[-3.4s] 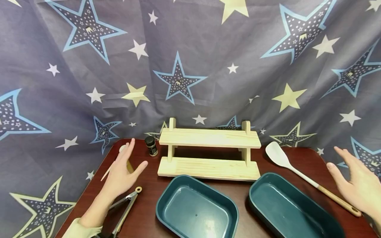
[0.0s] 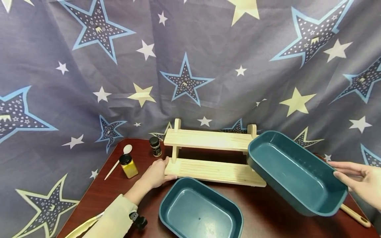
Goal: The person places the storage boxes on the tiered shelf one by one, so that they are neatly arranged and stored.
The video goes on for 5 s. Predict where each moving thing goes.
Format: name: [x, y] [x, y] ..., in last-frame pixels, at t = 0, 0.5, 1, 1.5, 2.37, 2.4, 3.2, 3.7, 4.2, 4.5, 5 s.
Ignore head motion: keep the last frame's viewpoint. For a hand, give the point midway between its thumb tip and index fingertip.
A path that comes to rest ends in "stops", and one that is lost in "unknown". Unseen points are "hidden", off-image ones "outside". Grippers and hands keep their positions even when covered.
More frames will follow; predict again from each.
dark teal storage box: [296, 174] [275, 160] [258, 148] [247, 144] [225, 140] [224, 140] [216, 138] stops
right hand: [323, 166] [301, 149] [284, 141] [271, 136] [248, 130] [247, 130] [238, 128] [239, 128] [241, 133] [241, 136] [241, 136]

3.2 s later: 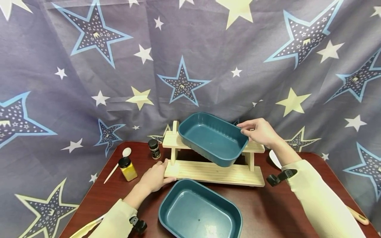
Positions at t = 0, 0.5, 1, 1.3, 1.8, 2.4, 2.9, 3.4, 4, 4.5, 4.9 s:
right hand: [235, 129] [237, 129] [238, 133] [238, 136] [238, 137] [240, 137] [238, 136] [240, 135] [239, 135] [239, 133] [237, 136]

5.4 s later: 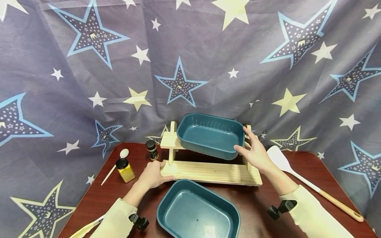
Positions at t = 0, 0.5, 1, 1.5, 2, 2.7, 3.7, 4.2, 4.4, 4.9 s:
right hand: [235, 135] [235, 136] [236, 133] [237, 130] [236, 129] [236, 126] [234, 127] [241, 132] [244, 137] [238, 162]

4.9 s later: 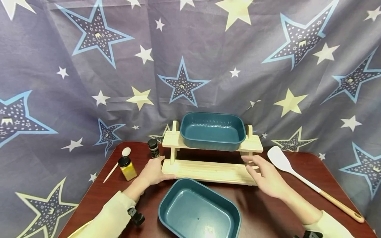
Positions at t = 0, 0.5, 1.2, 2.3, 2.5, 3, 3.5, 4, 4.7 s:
dark teal storage box: [199, 216] [199, 216] [199, 216] [205, 214] [208, 208] [213, 191] [213, 186] [211, 180] [210, 175]
right hand: [239, 161] [233, 186] [226, 203] [231, 200] [234, 194] [239, 180] [238, 175] [235, 169] [235, 164]

